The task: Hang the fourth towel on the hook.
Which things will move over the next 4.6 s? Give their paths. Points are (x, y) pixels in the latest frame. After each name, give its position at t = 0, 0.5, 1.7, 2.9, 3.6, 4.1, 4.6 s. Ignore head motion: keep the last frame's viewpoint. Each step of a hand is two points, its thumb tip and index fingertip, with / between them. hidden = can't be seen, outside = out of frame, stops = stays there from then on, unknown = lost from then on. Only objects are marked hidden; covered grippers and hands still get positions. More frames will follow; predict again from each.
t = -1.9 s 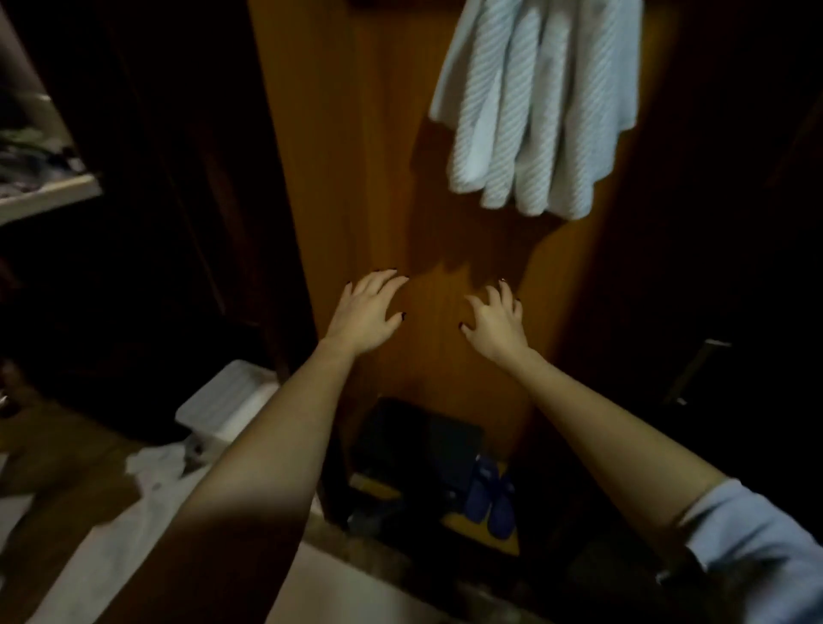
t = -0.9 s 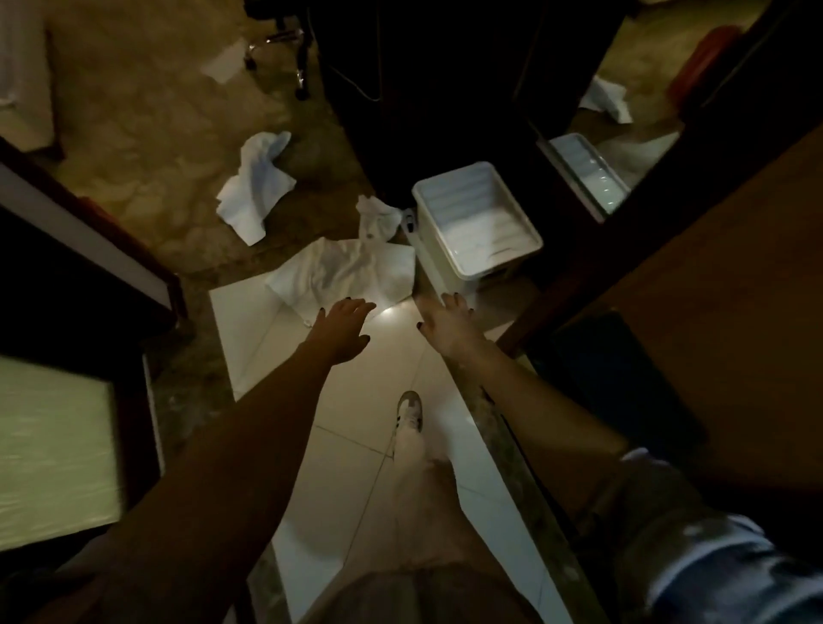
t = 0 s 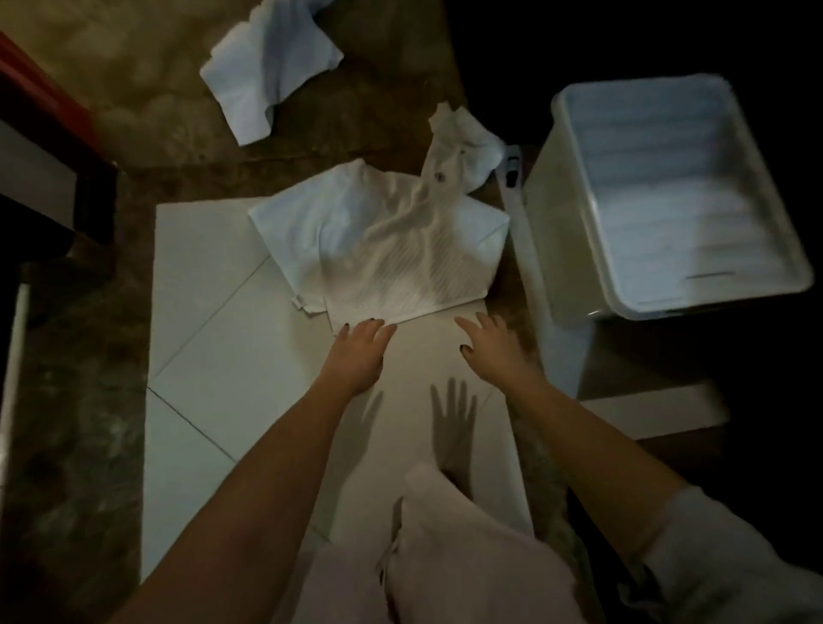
white quilted towel with embossed logo: (383, 244) (383, 247) (406, 210) hidden hidden hidden hidden
left hand: (375, 354)/(389, 321) (364, 335)/(370, 318) (287, 49)/(306, 33) unknown
right hand: (462, 346)/(458, 315) (420, 322)/(409, 302) (488, 103)/(472, 77) unknown

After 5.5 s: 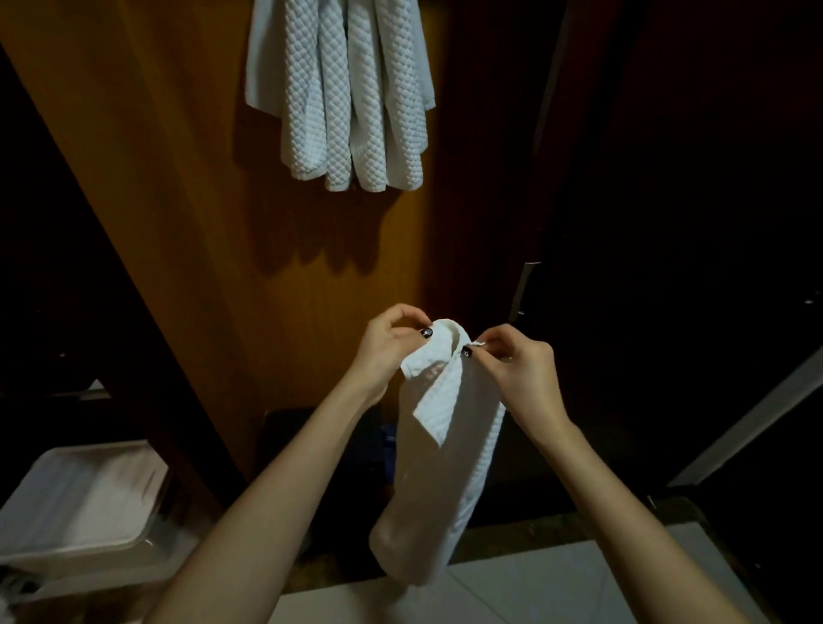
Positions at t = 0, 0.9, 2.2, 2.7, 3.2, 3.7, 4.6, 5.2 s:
white quilted towel with embossed logo: (440, 450) (449, 472) (433, 416) (455, 463) (419, 441) (444, 428) (473, 420) (451, 438)
left hand: (429, 337)/(433, 325) (437, 357)/(436, 354) (381, 298)/(383, 288) (398, 336)/(404, 327) (386, 315)/(391, 313) (346, 300)/(351, 296) (392, 315)/(419, 323) (406, 330)/(403, 320)
right hand: (469, 348)/(475, 341) (488, 342)/(494, 349) (515, 361)/(527, 363) (536, 346)/(553, 354) (530, 390)/(538, 392) (515, 307)/(525, 317) (568, 284)/(570, 286) (531, 334)/(526, 320)

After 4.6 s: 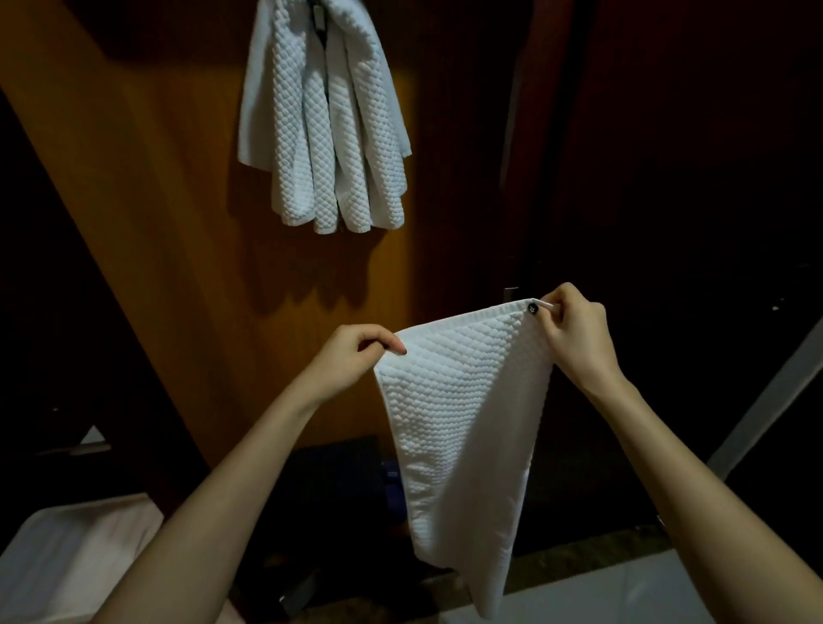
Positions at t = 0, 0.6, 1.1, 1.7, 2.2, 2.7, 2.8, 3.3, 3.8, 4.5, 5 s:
white quilted towel with embossed logo: (463, 437) (444, 458) (424, 463) (440, 461) (428, 456) (441, 423) (438, 421) (445, 442) (451, 459) (451, 462) (437, 459)
left hand: (380, 344)/(405, 349) (395, 357)/(391, 347) (422, 337)/(422, 322) (426, 350)/(418, 336) (436, 305)/(429, 294) (411, 303)/(410, 295) (399, 299)/(396, 291) (390, 310)/(392, 305) (434, 326)/(427, 317) (441, 325)/(442, 315) (432, 326)/(427, 287)
right hand: (540, 305)/(541, 306) (511, 353)/(505, 340) (444, 368)/(438, 345) (447, 320)/(451, 332) (445, 371)/(453, 322) (483, 356)/(467, 348) (497, 372)/(500, 376) (512, 362)/(495, 356) (460, 348)/(466, 360) (448, 338)/(460, 337) (434, 319)/(450, 324)

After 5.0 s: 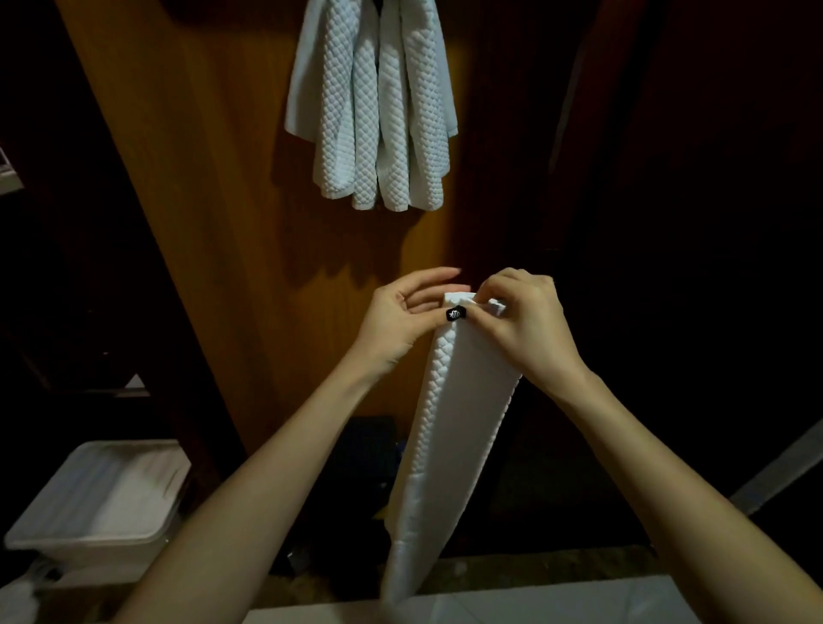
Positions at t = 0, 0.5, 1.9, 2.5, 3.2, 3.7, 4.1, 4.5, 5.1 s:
white quilted towel with embossed logo: (449, 444) (443, 387) (497, 332) (481, 303) (504, 324) (498, 316) (493, 293) (440, 233) (362, 37)
left hand: (458, 310)/(457, 269) (435, 239)/(425, 211) (489, 221)/(496, 180) (475, 154)/(481, 111) (482, 317)/(469, 253) (472, 360)/(447, 298) (448, 372)/(447, 318) (361, 284)/(372, 261) (279, 60)/(285, 25)
right hand: (461, 303)/(477, 310) (497, 286)/(521, 226) (574, 206)/(572, 163) (503, 229)/(501, 193) (562, 205)/(561, 165) (566, 185)/(572, 142) (580, 165)/(590, 120) (581, 127)/(593, 92) (502, 3)/outside

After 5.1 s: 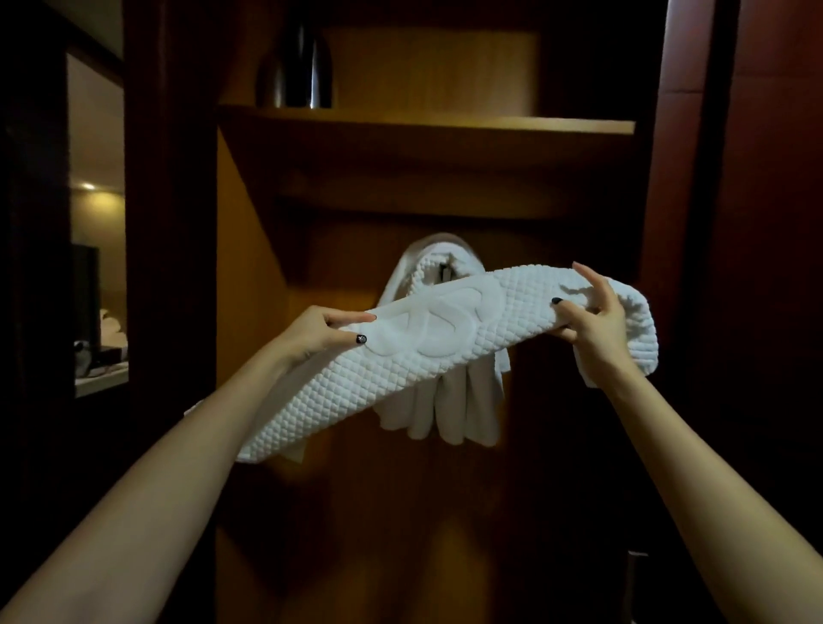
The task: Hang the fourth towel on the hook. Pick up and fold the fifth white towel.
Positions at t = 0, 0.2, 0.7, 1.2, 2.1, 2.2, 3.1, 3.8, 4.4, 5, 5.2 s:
white quilted towel with embossed logo: (437, 324) (421, 270) (419, 214) (422, 238) (435, 245) (441, 246) (445, 248) (442, 254) (482, 426) hidden hidden
left hand: (368, 337)/(377, 315) (359, 281)/(370, 262) (365, 222)/(375, 207) (386, 254)/(395, 247) (397, 329)/(405, 309) (386, 326)/(398, 308) (377, 351)/(371, 320) (387, 403)/(381, 372) outside outside outside
right hand: (553, 305)/(569, 264) (547, 260)/(557, 226) (530, 218)/(551, 194) (520, 251)/(528, 249) (513, 325)/(503, 296) (511, 332)/(504, 294) (504, 382)/(504, 340) (495, 427)/(492, 389) outside outside outside

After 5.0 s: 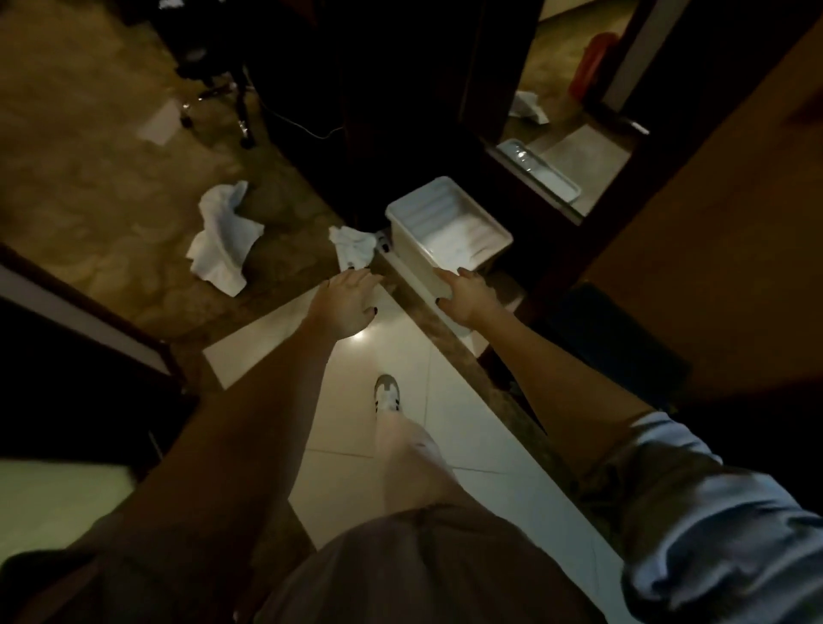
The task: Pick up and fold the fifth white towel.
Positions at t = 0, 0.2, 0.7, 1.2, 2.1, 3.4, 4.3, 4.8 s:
small white washcloth: (352, 247) (352, 247) (352, 247) (352, 247) (348, 237) (344, 39) (655, 286) outside
left hand: (375, 306)/(378, 271) (343, 262)/(342, 233) (328, 211)/(328, 192) (344, 254)/(343, 243) (342, 246)/(339, 245) outside (711, 175)/(708, 174) outside
right hand: (433, 296)/(437, 268) (397, 254)/(397, 232) (370, 200)/(367, 187) (372, 245)/(367, 239) (364, 242)/(364, 242) (389, 19)/(388, 19) (784, 341)/(784, 350) outside

